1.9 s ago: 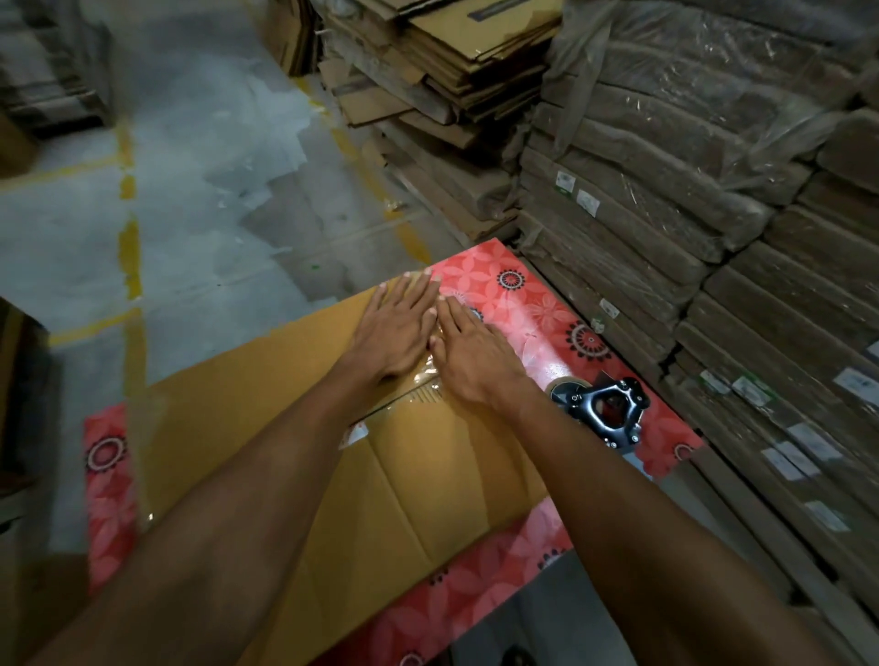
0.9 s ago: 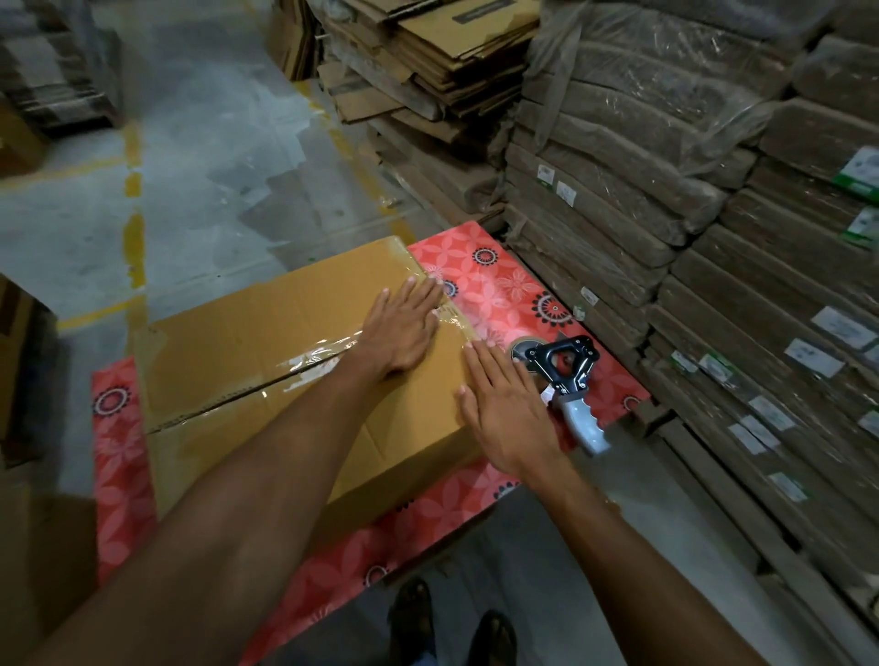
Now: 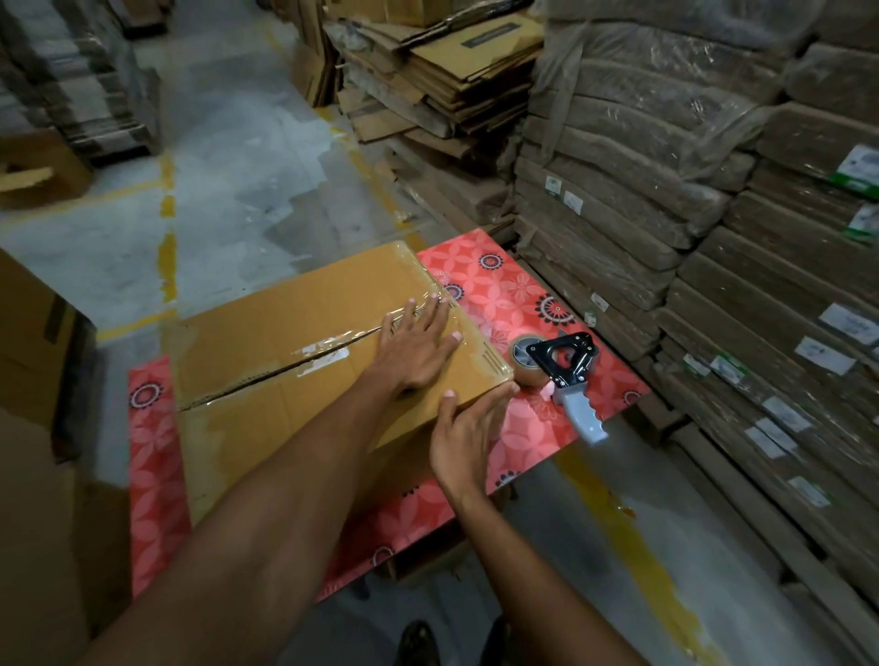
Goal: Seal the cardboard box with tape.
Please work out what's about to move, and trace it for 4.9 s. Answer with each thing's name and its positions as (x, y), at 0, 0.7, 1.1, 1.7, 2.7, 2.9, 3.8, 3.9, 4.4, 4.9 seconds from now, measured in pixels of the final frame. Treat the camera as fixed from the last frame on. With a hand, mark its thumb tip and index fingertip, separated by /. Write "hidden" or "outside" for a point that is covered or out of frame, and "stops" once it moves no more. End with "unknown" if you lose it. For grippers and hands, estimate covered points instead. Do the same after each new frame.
brown cardboard box: (330, 378) (318, 353) (327, 352) (337, 389) (334, 382) stops
handheld tape dispenser: (560, 368) (560, 368) (560, 368) (560, 368) (560, 361) (564, 366) (499, 244) (497, 245) (481, 248) (471, 281)
left hand: (459, 333)/(445, 298) (234, 323)/(210, 305) (296, 402)/(273, 418) (377, 397)/(346, 373) (471, 317)/(463, 329) (474, 314)/(464, 329) (434, 238)/(445, 260) (436, 248)/(447, 269) (425, 264)/(427, 267) (401, 233)/(394, 251)
right hand: (449, 390)/(513, 383) (355, 378)/(408, 337) (388, 369)/(395, 366) (447, 496)/(411, 424) (548, 380)/(571, 378) (554, 411)/(561, 415) (496, 299)/(491, 296) (490, 302)/(482, 288) (470, 298)/(475, 294) (456, 328)/(460, 331)

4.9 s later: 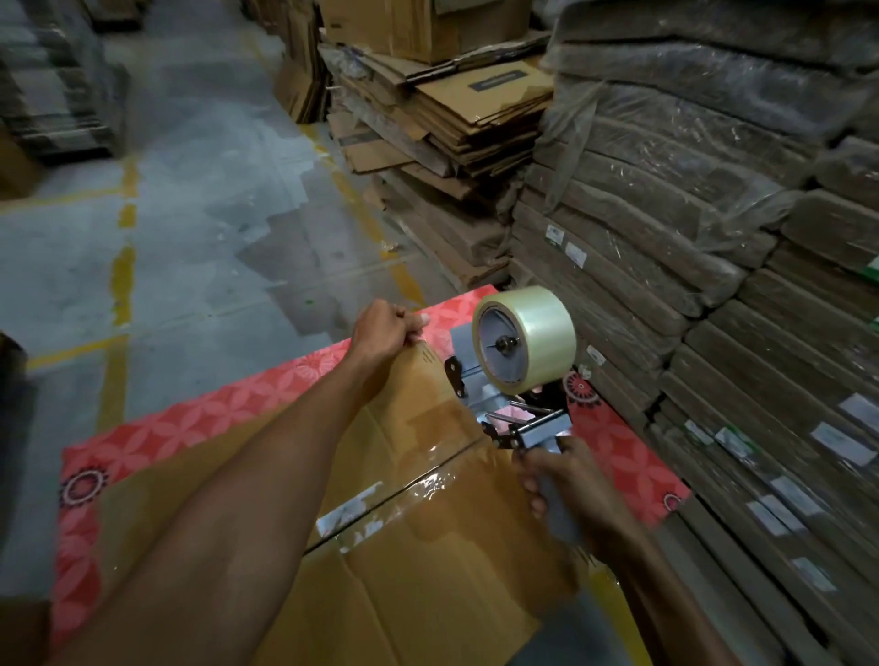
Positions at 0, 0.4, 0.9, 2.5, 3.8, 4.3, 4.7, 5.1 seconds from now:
handheld tape dispenser: (515, 384) (498, 383) (483, 382) (550, 445) (594, 529) (658, 561) (568, 455) (572, 462)
left hand: (428, 315)/(419, 337) (415, 327)/(404, 350) (423, 335)/(428, 337) (466, 354)/(425, 318) (570, 471)/(548, 466) (585, 507)/(555, 492) (583, 517)/(564, 485) (590, 513)/(571, 450)
right hand: (518, 471)/(523, 475) (502, 461)/(510, 473) (499, 458)/(507, 465) (599, 526)/(608, 553) outside outside (589, 545)/(597, 538) (596, 479)/(612, 490)

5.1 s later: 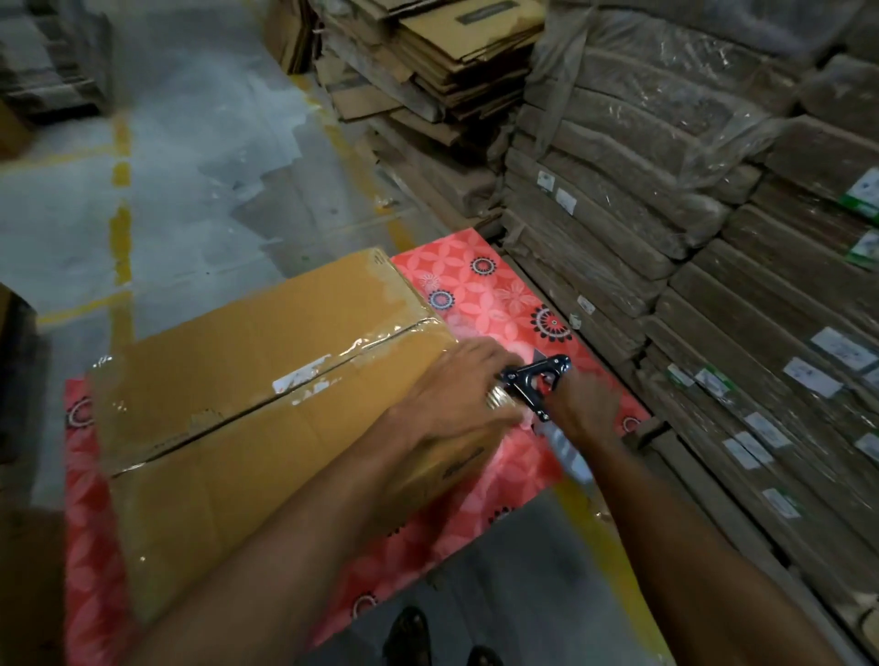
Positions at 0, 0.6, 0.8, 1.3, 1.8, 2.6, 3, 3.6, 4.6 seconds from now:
brown cardboard box: (291, 419) (291, 419) (291, 419) (291, 419) (291, 419) (291, 419) (317, 415) (338, 401) (322, 410)
left hand: (530, 409)/(520, 360) (369, 251)/(373, 256) (370, 247)/(371, 260) (393, 264)/(389, 239) (406, 299)/(405, 267) (437, 359)/(424, 323) (374, 430)/(338, 379) (248, 454)/(242, 401) (166, 484)/(127, 496)
right hand: (550, 392)/(565, 403) (376, 278)/(379, 245) (372, 271)/(379, 245) (398, 313)/(407, 278) (433, 377)/(442, 334) (479, 505)/(522, 423) (485, 489)/(474, 431) (259, 440)/(267, 386) (423, 388)/(450, 343)

